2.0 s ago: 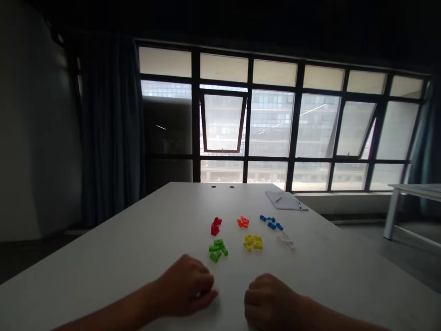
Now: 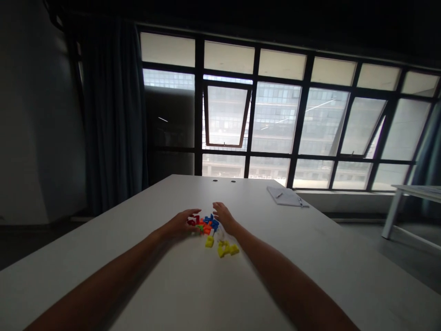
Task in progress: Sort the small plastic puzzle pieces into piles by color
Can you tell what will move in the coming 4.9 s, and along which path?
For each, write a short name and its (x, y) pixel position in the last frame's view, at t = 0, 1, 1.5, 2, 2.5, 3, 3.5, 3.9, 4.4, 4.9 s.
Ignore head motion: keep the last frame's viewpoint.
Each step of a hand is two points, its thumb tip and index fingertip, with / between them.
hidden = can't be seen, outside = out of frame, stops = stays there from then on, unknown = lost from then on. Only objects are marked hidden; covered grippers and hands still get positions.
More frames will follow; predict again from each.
bunch of colorful puzzle pieces: (214, 233) (204, 229) (199, 236) (198, 236) (179, 235) (167, 232) (163, 231) stops
left hand: (200, 230)/(201, 210) (204, 233)/(208, 217) (197, 234)/(194, 212) (198, 244)/(194, 216) (217, 250)/(220, 230) (202, 227)/(203, 224) (217, 253)/(220, 229) (226, 279)/(227, 238) (225, 285)/(224, 247) unknown

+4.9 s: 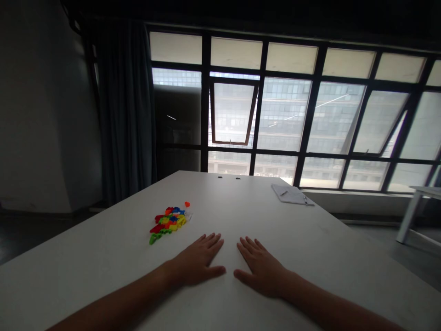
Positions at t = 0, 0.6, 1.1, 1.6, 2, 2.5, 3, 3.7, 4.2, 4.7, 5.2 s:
bunch of colorful puzzle pieces: (170, 222) (170, 222) (170, 222) (170, 222) (170, 222) (170, 222) (172, 223) (170, 226) (210, 252) (227, 294) (228, 294)
white puzzle piece: hidden hidden hidden hidden hidden hidden hidden hidden (234, 240) (259, 268) (256, 266)

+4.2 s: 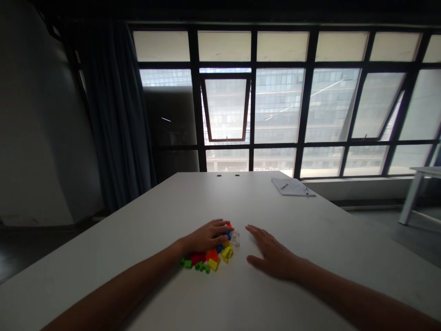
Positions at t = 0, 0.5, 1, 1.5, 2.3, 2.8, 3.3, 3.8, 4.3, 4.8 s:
bunch of colorful puzzle pieces: (212, 253) (231, 295) stops
white puzzle piece: (236, 239) (263, 265) (259, 263) (270, 254) (268, 248) (243, 236) (231, 232) (242, 221) (264, 215) (257, 221)
left hand: (228, 238)/(234, 228) (252, 263)/(260, 252) (224, 244)/(229, 240) (230, 255)/(240, 253) (231, 257)/(240, 254) (233, 242)/(235, 236) (231, 238)/(230, 234) (225, 236)/(229, 228) (227, 236)/(228, 237) (224, 236)/(229, 238)
right hand: (249, 260)/(245, 229) (257, 279)/(250, 251) (272, 275)/(257, 250) (264, 260)/(256, 240) (267, 253)/(262, 243) (246, 242)/(243, 225) (239, 237)/(239, 224) (250, 222)/(249, 214) (271, 216)/(268, 214) (262, 229)/(261, 230)

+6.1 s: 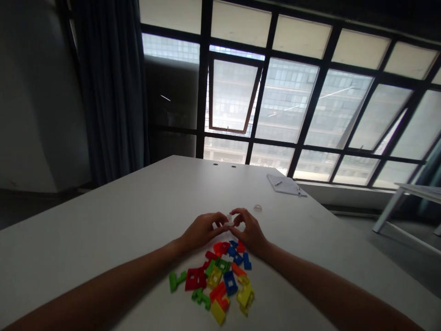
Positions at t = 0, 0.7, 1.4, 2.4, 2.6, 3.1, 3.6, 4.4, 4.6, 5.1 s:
white puzzle piece: (230, 221) (249, 208) (259, 211) (263, 213) stops
blue puzzle piece: (233, 247) (233, 247) (233, 247) (233, 247) (234, 245) (232, 229) (231, 223) (232, 226) (246, 197) (256, 197)
left hand: (229, 228)/(230, 224) (222, 218)/(225, 215) (225, 225)/(227, 224) (225, 234)/(228, 235) (227, 233)/(229, 233) (229, 240)/(232, 223) (228, 231)/(231, 217) (230, 237)/(230, 220) (227, 226)/(228, 214) (225, 228)/(228, 227)
right hand: (230, 227)/(232, 215) (251, 213)/(251, 204) (259, 217)/(256, 203) (237, 245)/(227, 244) (236, 238)/(228, 229) (234, 231)/(234, 220) (239, 228)/(239, 213) (240, 227)/(238, 224) (253, 200)/(251, 199) (261, 198)/(257, 198)

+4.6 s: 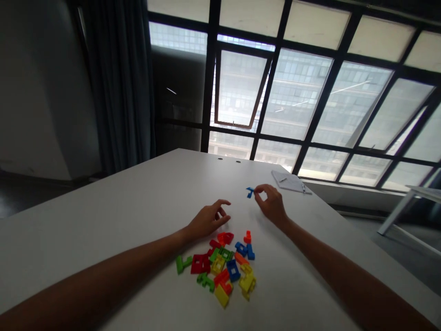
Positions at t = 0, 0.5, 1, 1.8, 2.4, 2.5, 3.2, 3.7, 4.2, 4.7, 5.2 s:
orange puzzle piece: (247, 237) (247, 237) (247, 237) (241, 215) (231, 214) (232, 215) (234, 211) (236, 204) (236, 188) stops
left hand: (230, 218)/(231, 206) (228, 219)/(231, 219) (228, 220)/(231, 220) (231, 218)/(233, 210) (231, 219)/(229, 213) (231, 220)/(229, 214) (228, 211)/(225, 202) (225, 206)/(224, 208) (225, 209)/(225, 212) (223, 210)/(225, 207) (221, 219)/(227, 212)
right hand: (256, 194)/(254, 193) (264, 194)/(260, 193) (245, 201)/(247, 203) (245, 220)/(243, 207) (234, 221)/(235, 210) (235, 220)/(235, 210) (240, 214)/(238, 213) (242, 208)/(240, 211) (242, 195)/(237, 190) (239, 219)/(233, 220) (234, 240)/(229, 235)

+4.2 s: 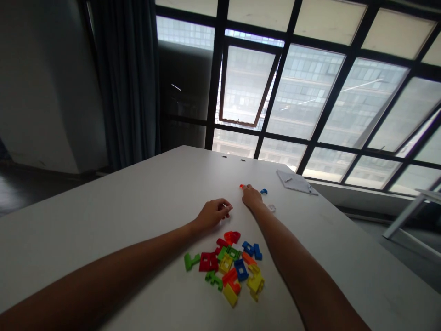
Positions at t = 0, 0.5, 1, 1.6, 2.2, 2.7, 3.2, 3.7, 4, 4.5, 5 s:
red puzzle piece: (236, 237) (236, 237) (236, 237) (238, 211) (238, 212) (239, 213) (232, 212) (229, 199) (224, 183) stops
orange puzzle piece: (228, 237) (228, 237) (228, 237) (228, 237) (228, 237) (228, 237) (228, 237) (228, 237) (228, 237) (228, 237) (237, 210)
left hand: (232, 207)/(231, 210) (230, 209)/(232, 206) (227, 217)/(234, 211) (235, 215)/(234, 210) (236, 217)/(236, 209) (236, 217)/(237, 209) (226, 216)/(228, 211) (228, 207)/(229, 200) (228, 192)/(224, 183) (218, 202)/(220, 196) (233, 220)/(232, 209)
right hand: (247, 193)/(243, 188) (245, 218)/(239, 218) (241, 239)/(235, 233) (242, 215)/(243, 211) (241, 217)/(242, 214) (243, 218)/(239, 211) (242, 220)/(237, 215) (244, 219)/(239, 219) (243, 219)/(238, 221) (233, 234)/(225, 229) (239, 210)/(240, 210)

